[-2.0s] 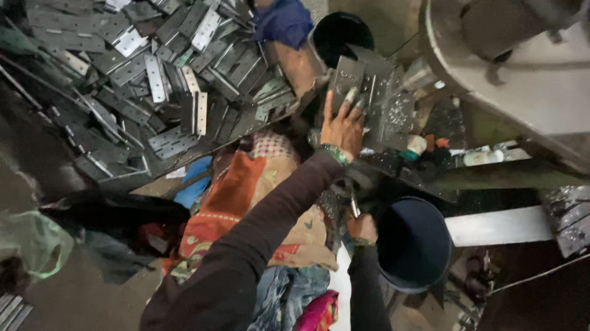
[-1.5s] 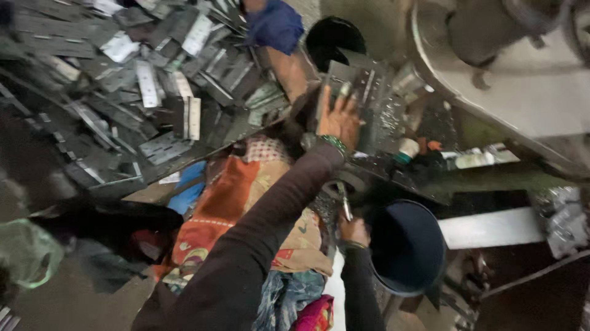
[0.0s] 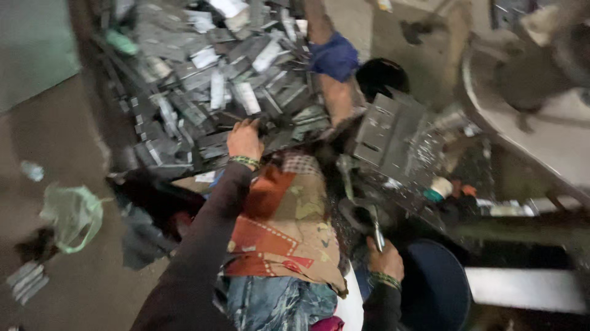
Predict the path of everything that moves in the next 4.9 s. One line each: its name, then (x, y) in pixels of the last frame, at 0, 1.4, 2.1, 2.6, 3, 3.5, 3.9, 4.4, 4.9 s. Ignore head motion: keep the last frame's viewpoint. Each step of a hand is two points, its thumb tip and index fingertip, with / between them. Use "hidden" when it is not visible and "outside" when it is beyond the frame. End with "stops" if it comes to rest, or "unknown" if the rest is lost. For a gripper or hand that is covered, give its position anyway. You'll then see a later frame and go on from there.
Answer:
metal crank handle: (363, 203) (372, 230) (376, 229) (373, 228) (367, 224) (364, 224) (374, 218) stops
steel hinge: (255, 124) (397, 158) (398, 152) (400, 142) (402, 137) (403, 130) (394, 156) (406, 161) (403, 168)
left hand: (259, 140)/(259, 121) (388, 176)/(395, 159) (390, 173)/(395, 157) (391, 166)/(396, 150) (393, 155)/(399, 137) (396, 153)/(401, 134) (393, 189)/(390, 157) (396, 177)/(402, 166) (392, 185)/(398, 167)
right hand: (369, 240)/(379, 242) (377, 255)/(386, 257) (380, 254)/(392, 263) (374, 249)/(384, 253) (360, 244)/(373, 257) (358, 247)/(367, 261) (377, 245)/(383, 247) (372, 237)/(384, 239) (375, 244)/(384, 243)

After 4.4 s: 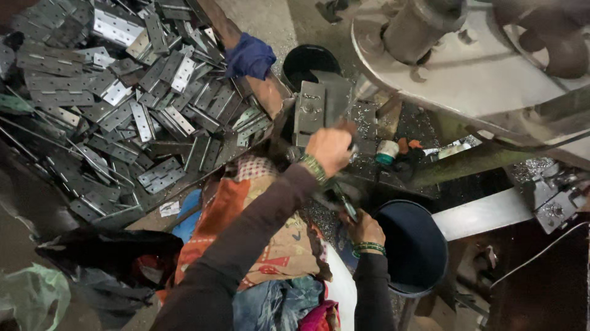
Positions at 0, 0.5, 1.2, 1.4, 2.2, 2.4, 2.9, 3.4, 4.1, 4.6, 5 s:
metal crank handle: (336, 195) (339, 197) (343, 204) (345, 204) (341, 206) (344, 203) (342, 205) (339, 202) (329, 191) (329, 189) (318, 180)
steel hinge: (347, 136) (348, 143) (336, 133) (336, 134) (337, 122) (336, 118) (337, 112) (336, 104) (193, 143) hidden hidden
left hand: (343, 154)/(345, 142) (342, 162)/(343, 144) (335, 153)/(335, 138) (336, 157)/(336, 138) (333, 146)/(335, 133) (333, 137)/(334, 124) (335, 139)/(335, 122) (332, 138)/(333, 125) (226, 154)/(213, 134) (202, 153)/(195, 138) (187, 173)/(173, 160)
right hand: (344, 215)/(355, 213) (348, 220)/(357, 217) (350, 227)/(361, 230) (352, 226)/(364, 230) (339, 226)/(352, 234) (352, 228)/(362, 226) (350, 227)/(361, 228) (340, 225)/(352, 229) (345, 222)/(355, 219) (344, 220)/(355, 218) (334, 210)/(342, 206)

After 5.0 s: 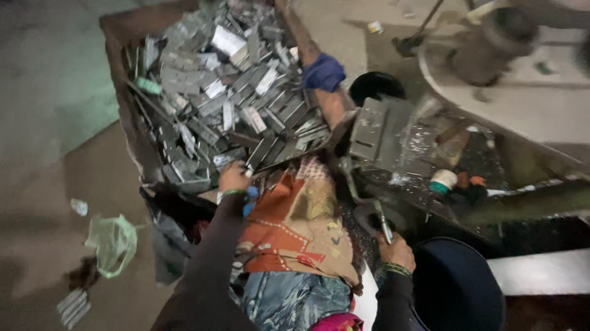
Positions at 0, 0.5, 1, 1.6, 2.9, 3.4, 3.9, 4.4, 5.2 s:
metal crank handle: (368, 202) (364, 192) (360, 202) (353, 204) (377, 231) (377, 236) (379, 236) (381, 239) (375, 243)
steel hinge: hidden hidden hidden hidden hidden (293, 119) (381, 170) (387, 164) (387, 165)
left hand: (252, 170)/(243, 157) (251, 173)/(247, 158) (247, 178)/(244, 160) (244, 171)/(241, 160) (265, 145)/(268, 129) (292, 137)/(297, 121) (377, 182)/(379, 155) (384, 184)/(387, 164) (377, 189)/(384, 174)
right hand: (379, 236)/(389, 235) (376, 226)/(385, 226) (373, 237)/(380, 238) (364, 240)/(372, 242) (384, 259)/(397, 271) (377, 259)/(387, 267) (376, 258)/(389, 268) (382, 261)/(391, 266) (370, 259)/(380, 271)

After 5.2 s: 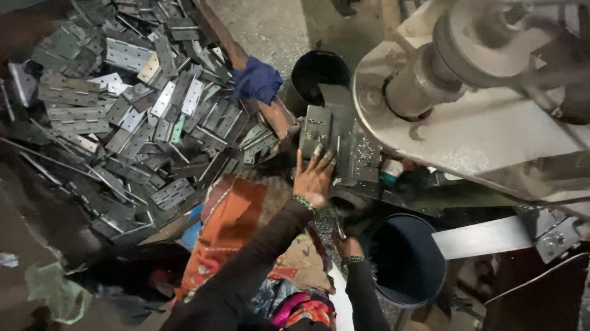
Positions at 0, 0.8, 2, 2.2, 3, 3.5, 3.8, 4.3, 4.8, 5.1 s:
metal crank handle: (335, 217) (335, 213) (335, 210) (337, 209) (340, 205) (336, 217) stops
steel hinge: (335, 152) (337, 136) (336, 164) (330, 170) (335, 155) (335, 151) (338, 143) stops
left hand: (329, 177)/(333, 160) (331, 159)/(334, 140) (330, 190)/(332, 171) (331, 188)/(340, 179) (334, 171)/(332, 157) (335, 177)/(334, 155) (335, 165)/(335, 145) (333, 176)/(333, 161) (334, 171)/(334, 156) (332, 168)/(335, 152)
right hand: (332, 234)/(342, 241) (340, 239)/(348, 239) (343, 233)/(353, 229) (344, 232)/(355, 226) (347, 229)/(358, 225) (337, 236)/(346, 239) (340, 239)/(350, 245) (345, 238)/(356, 239) (348, 234)/(357, 236) (340, 237)/(351, 245)

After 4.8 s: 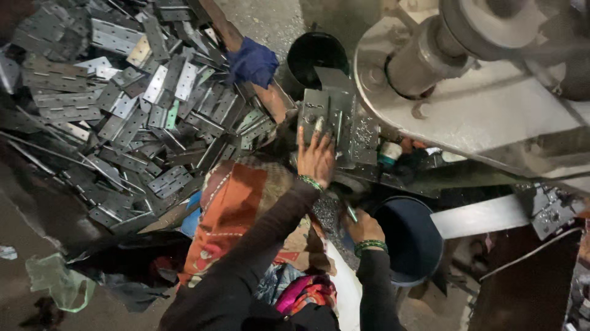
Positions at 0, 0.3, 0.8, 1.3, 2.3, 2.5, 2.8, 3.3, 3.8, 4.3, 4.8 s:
metal crank handle: (339, 200) (335, 202) (334, 206) (331, 203) (333, 197) (331, 202) (325, 196) (332, 189) (337, 194) (335, 191) (332, 191)
steel hinge: (336, 128) (337, 128) (335, 127) (334, 119) (334, 110) (336, 107) (331, 107) (283, 125) hidden hidden hidden
left hand: (332, 155)/(331, 141) (329, 153)/(332, 136) (331, 151)/(332, 134) (331, 144)/(332, 123) (330, 138)/(331, 119) (332, 136)/(333, 115) (326, 137)/(329, 127) (283, 140)/(288, 124) (228, 105)/(222, 95) (230, 116)/(224, 102) (230, 115)/(225, 103)
right hand: (346, 218)/(354, 220) (338, 222)/(349, 229) (331, 221)/(343, 229) (334, 219)/(346, 229) (339, 221)/(349, 223) (325, 219)/(337, 221) (336, 219)/(346, 220) (343, 215)/(350, 214) (350, 217)/(360, 217) (346, 213)/(356, 213) (342, 211)/(351, 209)

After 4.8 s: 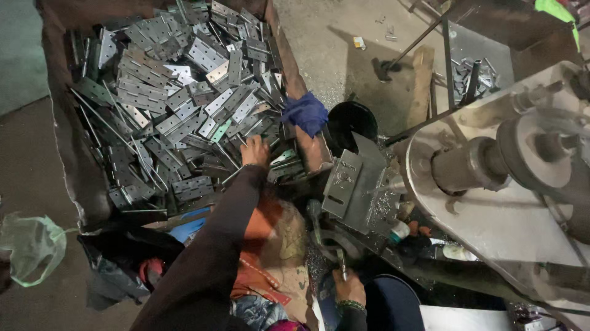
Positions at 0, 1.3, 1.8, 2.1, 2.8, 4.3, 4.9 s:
metal crank handle: (330, 247) (329, 248) (333, 232) (324, 236) (327, 254) (324, 257) (321, 259)
steel hinge: (258, 138) (351, 198) (344, 187) (346, 182) (348, 191) (356, 182) (361, 173)
left hand: (266, 146)/(265, 135) (346, 215)/(355, 203) (341, 205)/(344, 185) (341, 197)/(343, 180) (339, 213)/(343, 194) (348, 200)/(353, 187) (351, 188)/(358, 176)
right hand: (334, 270)/(342, 272) (329, 272)/(340, 273) (339, 253)/(347, 261) (323, 258)/(330, 263) (327, 283)/(339, 279) (320, 281)/(329, 280) (317, 280)/(325, 279)

